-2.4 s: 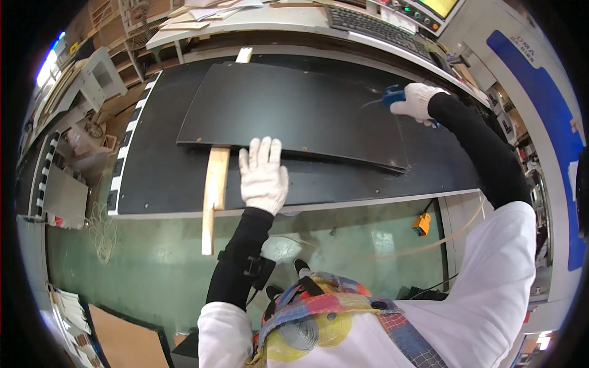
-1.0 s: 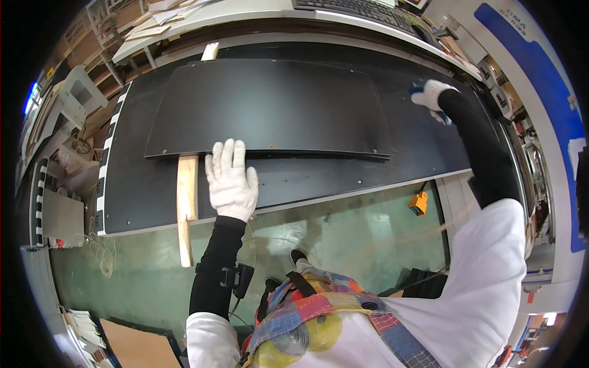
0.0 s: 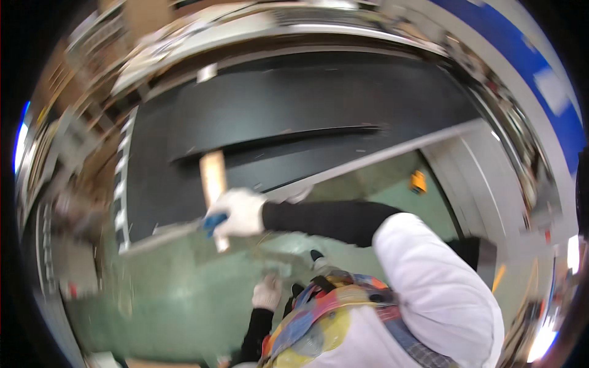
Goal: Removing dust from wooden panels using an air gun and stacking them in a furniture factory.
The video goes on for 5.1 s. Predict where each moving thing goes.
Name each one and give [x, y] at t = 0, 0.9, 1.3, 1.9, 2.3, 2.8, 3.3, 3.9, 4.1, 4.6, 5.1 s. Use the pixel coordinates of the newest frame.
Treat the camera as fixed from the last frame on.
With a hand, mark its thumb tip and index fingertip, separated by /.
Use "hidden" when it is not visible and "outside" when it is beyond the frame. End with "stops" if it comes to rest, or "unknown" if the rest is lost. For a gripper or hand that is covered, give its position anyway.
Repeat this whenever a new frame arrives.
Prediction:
left hand: [279, 280]/[275, 278] [342, 251]/[337, 245] [395, 241]/[391, 239] [423, 249]/[418, 245] [415, 243]/[409, 240] [413, 229]/[406, 226] [419, 241]/[415, 239] [441, 259]/[437, 257] [471, 284]/[471, 283] [491, 330]/[491, 324] [490, 325]/[488, 318]
right hand: [218, 235]/[212, 219] [396, 269]/[394, 269] [432, 262]/[430, 265] [433, 288]/[428, 291] [433, 275]/[429, 278] [436, 268]/[432, 272] [393, 329]/[386, 333] [400, 343]/[393, 345] [414, 360]/[407, 359] outside outside

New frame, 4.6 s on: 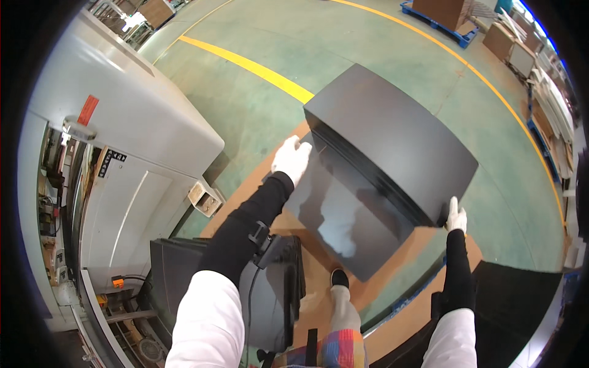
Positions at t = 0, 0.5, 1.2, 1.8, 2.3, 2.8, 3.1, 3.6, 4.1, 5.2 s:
black grooved panel: [396, 138] [388, 136] [387, 167] [379, 185] [317, 276] [230, 299] [207, 293] [212, 287] [165, 263] [165, 263]
left hand: [308, 145]/[295, 139] [306, 107]/[294, 114] [289, 181]/[290, 176] [320, 151]/[314, 165] [247, 241]/[237, 247] [179, 288]/[178, 283] [156, 285]/[157, 282] [144, 275]/[154, 281] [157, 265]/[152, 247] [295, 114]/[289, 124]
right hand: [452, 198]/[461, 207] [451, 213]/[445, 221] [466, 227]/[459, 230] [476, 200]/[465, 206] [459, 268]/[447, 272] [395, 279]/[390, 271] [345, 276]/[350, 268] [303, 283]/[305, 287] [359, 281]/[353, 284] [444, 207]/[435, 209]

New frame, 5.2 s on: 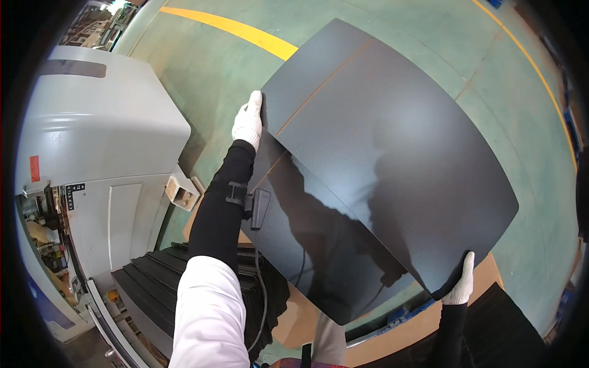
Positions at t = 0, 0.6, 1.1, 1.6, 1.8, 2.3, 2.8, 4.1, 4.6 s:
black grooved panel: [391, 156] [387, 208] [369, 287] outside outside [226, 313] [236, 286] [166, 295] [144, 336]
left hand: [254, 93]/[255, 104] [292, 175]/[285, 172] [302, 202]/[278, 214] [142, 360]/[146, 307] [142, 352]/[150, 327] [127, 314]/[130, 303] [134, 309]/[142, 297] [237, 355]/[240, 349] outside
right hand: [472, 254]/[460, 244] [512, 238]/[492, 237] [470, 326]/[455, 316] outside outside outside/[334, 360] outside/[342, 366] outside [165, 354]/[159, 348]

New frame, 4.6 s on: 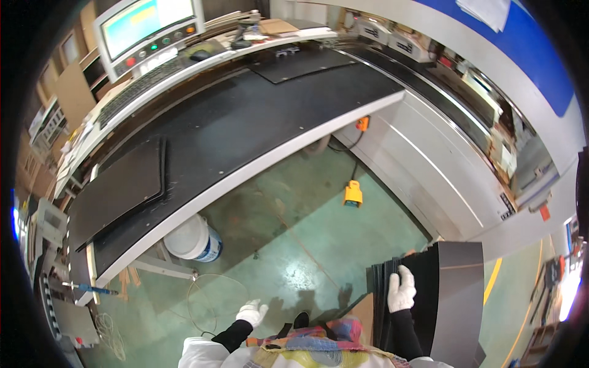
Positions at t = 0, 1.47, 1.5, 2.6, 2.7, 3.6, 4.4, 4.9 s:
black grooved panel: [459, 304] [459, 304] [459, 304] [459, 304] [459, 304] [459, 304] [451, 309] [438, 321]
black panel with drilled holes: [302, 64] [296, 68] [296, 71] [175, 168] [154, 179] [125, 172] stops
left hand: [265, 307]/[257, 302] [247, 185]/[240, 174] [251, 188]/[244, 177] [120, 212]/[123, 230] [111, 221]/[109, 231] [142, 187]/[141, 181] [432, 245]/[432, 235] [405, 261]/[409, 244]
right hand: [394, 277]/[401, 268] [295, 110]/[297, 105] [296, 115]/[298, 110] [269, 119]/[279, 127] [244, 130]/[257, 136] [206, 180]/[211, 182] outside outside

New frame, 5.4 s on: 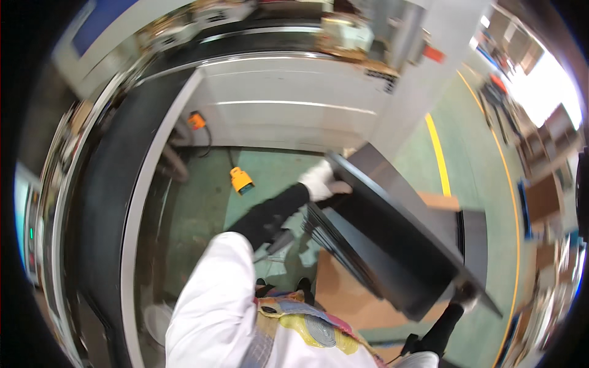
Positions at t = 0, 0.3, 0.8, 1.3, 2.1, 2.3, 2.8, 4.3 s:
black grooved panel: [405, 225] [364, 191] [147, 135] [124, 122] [115, 89] [115, 88] [113, 92] [111, 101]
left hand: [350, 191]/[349, 170] [292, 178]/[278, 173] [127, 169]/[124, 182] [131, 194]/[118, 184] [122, 138]/[112, 139] [121, 135]/[112, 134] [125, 125]/[116, 124] [126, 123]/[117, 125]
right hand: [478, 288]/[473, 281] [479, 250]/[473, 257] [284, 105]/[290, 112] [218, 74]/[226, 70] [142, 104]/[138, 101] [143, 102]/[139, 99] [148, 93]/[144, 91] [147, 97]/[143, 91]

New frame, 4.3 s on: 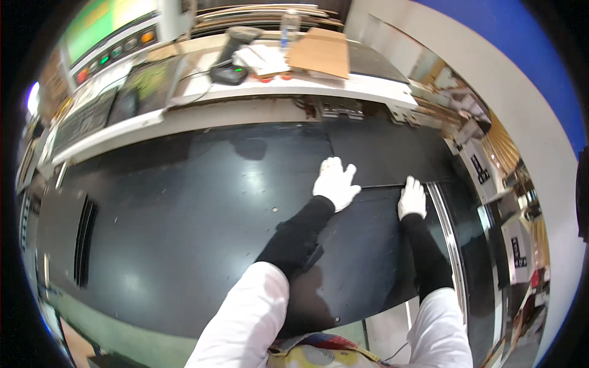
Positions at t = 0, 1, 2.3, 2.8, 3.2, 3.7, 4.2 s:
blue air gun: [44, 286] [44, 286] hidden [32, 231] [41, 180] [50, 179] [37, 245]
left hand: [357, 187]/[349, 166] outside [53, 295]/[46, 285] [61, 257]/[53, 241] stops
right hand: [403, 190]/[410, 179] [132, 341]/[126, 331] unknown

